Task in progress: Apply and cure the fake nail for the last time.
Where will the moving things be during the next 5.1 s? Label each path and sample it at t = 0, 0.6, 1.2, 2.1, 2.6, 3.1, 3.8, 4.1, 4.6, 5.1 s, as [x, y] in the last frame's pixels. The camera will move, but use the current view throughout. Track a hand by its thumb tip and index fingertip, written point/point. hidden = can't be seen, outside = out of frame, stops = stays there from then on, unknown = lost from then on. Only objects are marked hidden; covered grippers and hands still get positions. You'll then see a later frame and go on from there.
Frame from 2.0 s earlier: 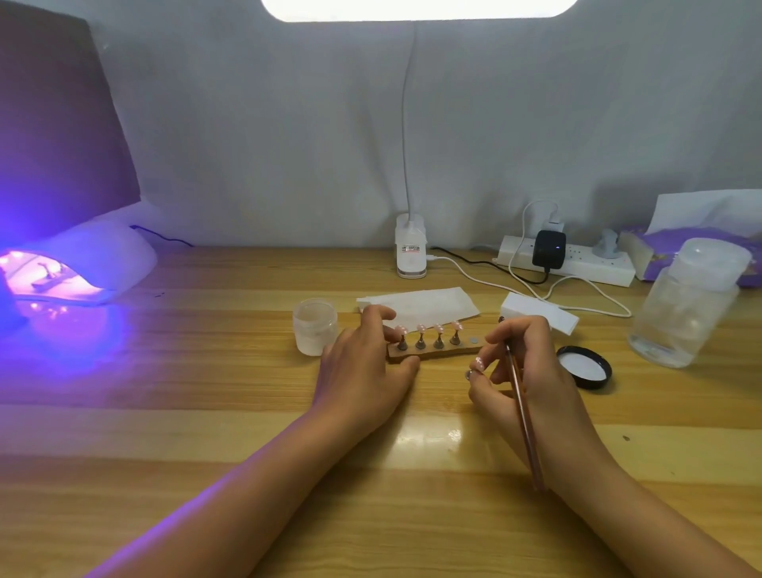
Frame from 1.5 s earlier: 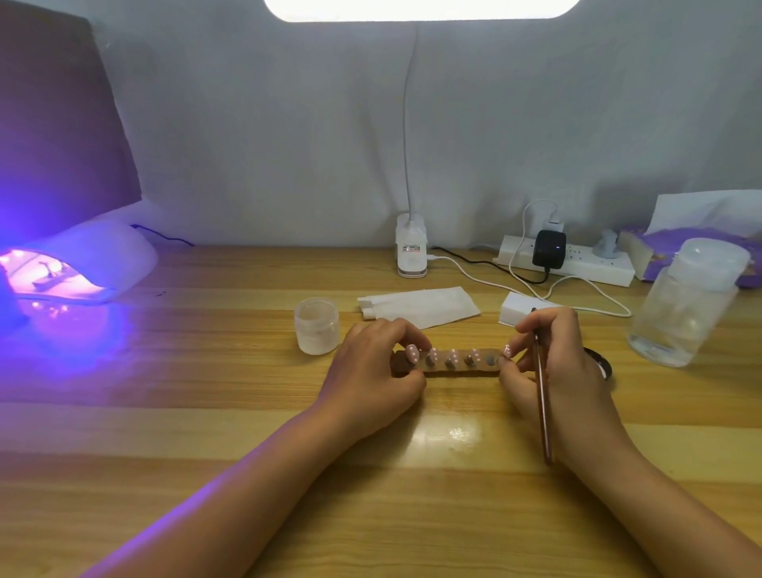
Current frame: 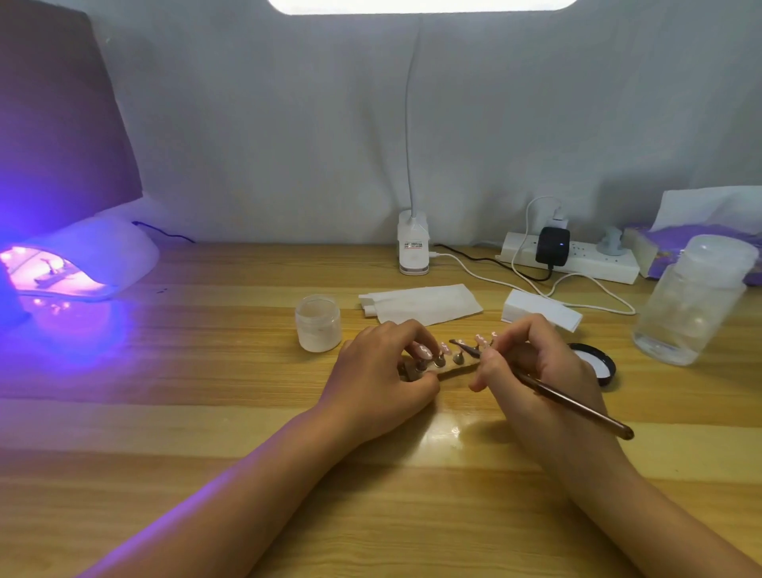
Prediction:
thin brown nail brush: [543, 389] [540, 403] [532, 403] [520, 417] [520, 420] [523, 418] [523, 421] [529, 419] [525, 422] [520, 413]
right hand: [476, 353]/[485, 354] [469, 362]/[482, 363] [465, 364]/[477, 360] [453, 382]/[463, 369] [455, 387]/[463, 377] [457, 382]/[465, 373] [456, 389]/[465, 378] [464, 386]/[470, 378] [462, 390]/[467, 379] [457, 377]/[470, 366]

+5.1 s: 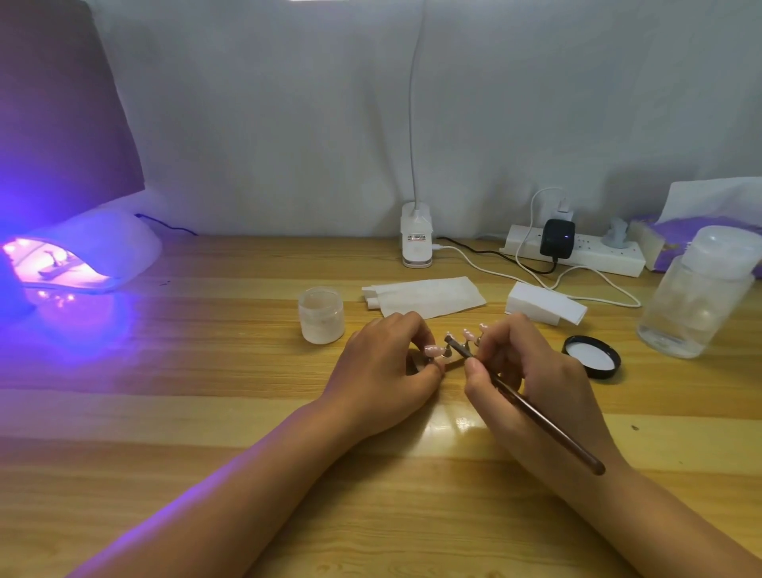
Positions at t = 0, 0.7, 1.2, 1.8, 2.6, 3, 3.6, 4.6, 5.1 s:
thin brown nail brush: [524, 404] [510, 391] [516, 401] [512, 396] [515, 393] [522, 398] [516, 401] [513, 400] [518, 406]
right hand: [461, 368]/[474, 357] [458, 366]/[466, 331] [456, 377]/[463, 362] [452, 370]/[464, 362] [455, 363]/[466, 354] [460, 368]/[470, 362] [456, 377]/[466, 369] stops

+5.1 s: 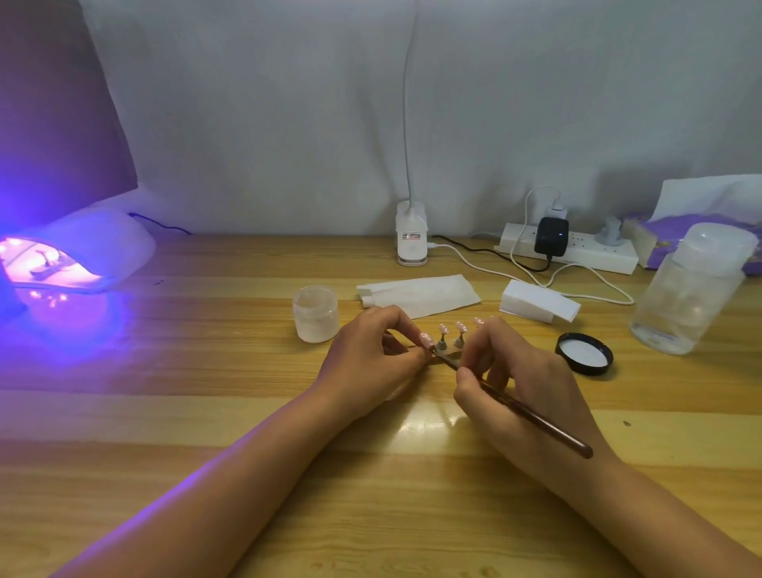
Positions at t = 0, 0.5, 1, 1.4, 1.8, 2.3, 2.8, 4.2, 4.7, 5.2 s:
thin brown nail brush: [512, 402] [526, 365] [535, 370] [580, 355] [555, 353] [563, 358] [558, 357] [558, 356] [563, 343] [567, 332]
metal peg with pink fake nail: hidden hidden [493, 329] [481, 329] [477, 326] [478, 325] [477, 324] [479, 325] [483, 324] [487, 322]
left hand: [432, 349]/[426, 340] [436, 350]/[425, 331] [435, 354]/[442, 327] [422, 351]/[434, 328] [424, 350]/[428, 324] [424, 347]/[422, 322] [423, 346]/[423, 323] [425, 349]/[424, 323] [420, 341]/[413, 307] [352, 299]/[311, 256]
right hand: [449, 375]/[460, 368] [474, 333]/[488, 324] [479, 342]/[487, 340] [515, 330]/[530, 326] [509, 316]/[519, 328] [510, 326]/[524, 331] [505, 328]/[519, 331] [510, 325]/[523, 327] [520, 309]/[530, 303] [537, 327]/[527, 294]

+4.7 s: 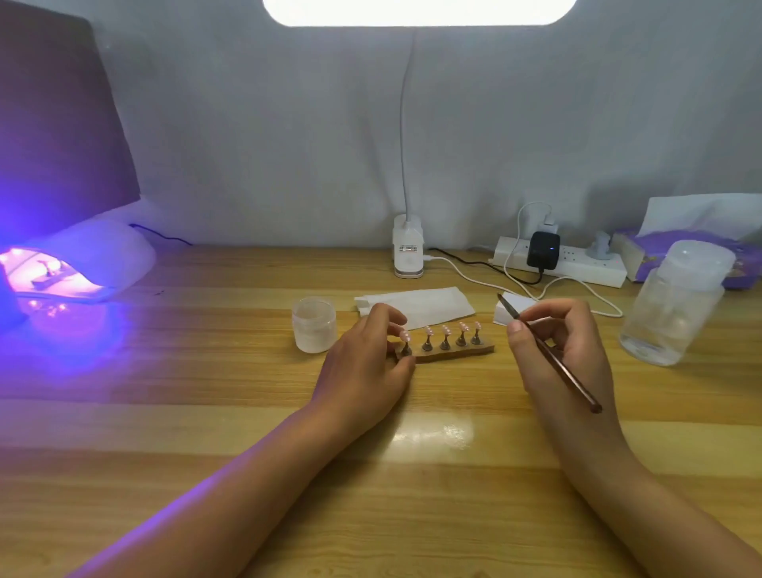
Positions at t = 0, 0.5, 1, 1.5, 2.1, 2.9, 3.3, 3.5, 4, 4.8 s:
thin brown nail brush: [549, 354] [553, 343] [597, 315] [482, 289] [481, 317] stops
small frosted jar: [313, 325] [313, 325] [320, 318] [333, 314] [361, 315] [457, 365] [467, 381] [469, 380] [472, 395] [473, 398]
black jar lid with white liner: [577, 366] [577, 366] [577, 366] [577, 366] [578, 356] [539, 359] [524, 361] [517, 365] [505, 377] [498, 389]
left hand: [415, 350]/[409, 318] [349, 309]/[309, 267] [350, 324]/[308, 292] [369, 326]/[328, 288] [395, 336]/[353, 294] [478, 396]/[461, 323] [494, 402]/[482, 319] [499, 400]/[485, 317] [497, 418]/[489, 323] [491, 419]/[478, 338]
right hand: [511, 320]/[521, 315] [528, 337]/[519, 305] [564, 305]/[575, 281] [473, 289]/[469, 284] [544, 354]/[570, 338] [498, 387]/[502, 333] [494, 389]/[484, 326] [496, 389]/[489, 328] [502, 384]/[482, 344] [491, 340]/[488, 410]

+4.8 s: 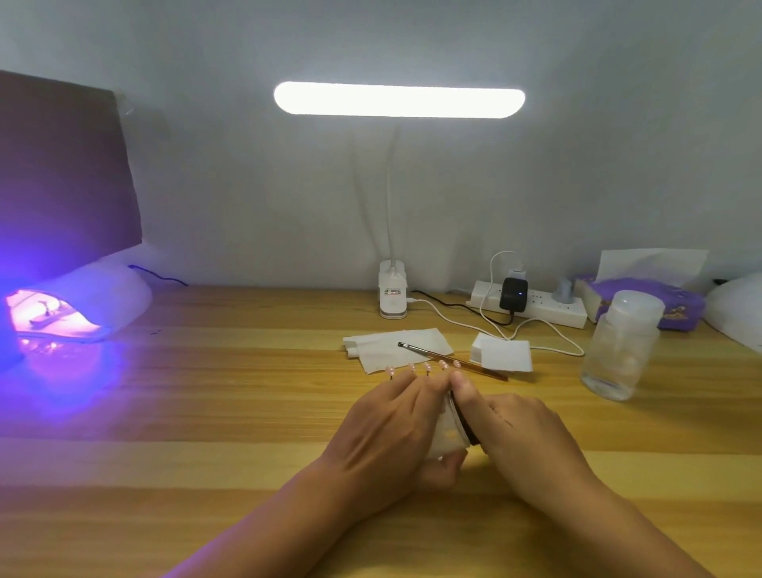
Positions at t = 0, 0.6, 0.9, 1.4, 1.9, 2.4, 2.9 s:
small frosted jar: [448, 430] [449, 423] [442, 419] [437, 410] [403, 380] [351, 371] [342, 366]
black jar lid with white liner: [464, 420] [473, 414] [470, 399] [460, 390] [416, 364] [351, 352] [346, 347]
left hand: [465, 450]/[453, 377] [468, 436]/[457, 362] [472, 435]/[456, 360] [463, 429]/[446, 358] [435, 392]/[415, 345] [380, 370]/[338, 332] [397, 393]/[384, 374]
right hand: [462, 379]/[464, 443] [459, 375]/[466, 441] [456, 408]/[453, 386] [468, 399]/[450, 387] [485, 371]/[477, 414] [438, 416]/[457, 373] [440, 415]/[475, 359]

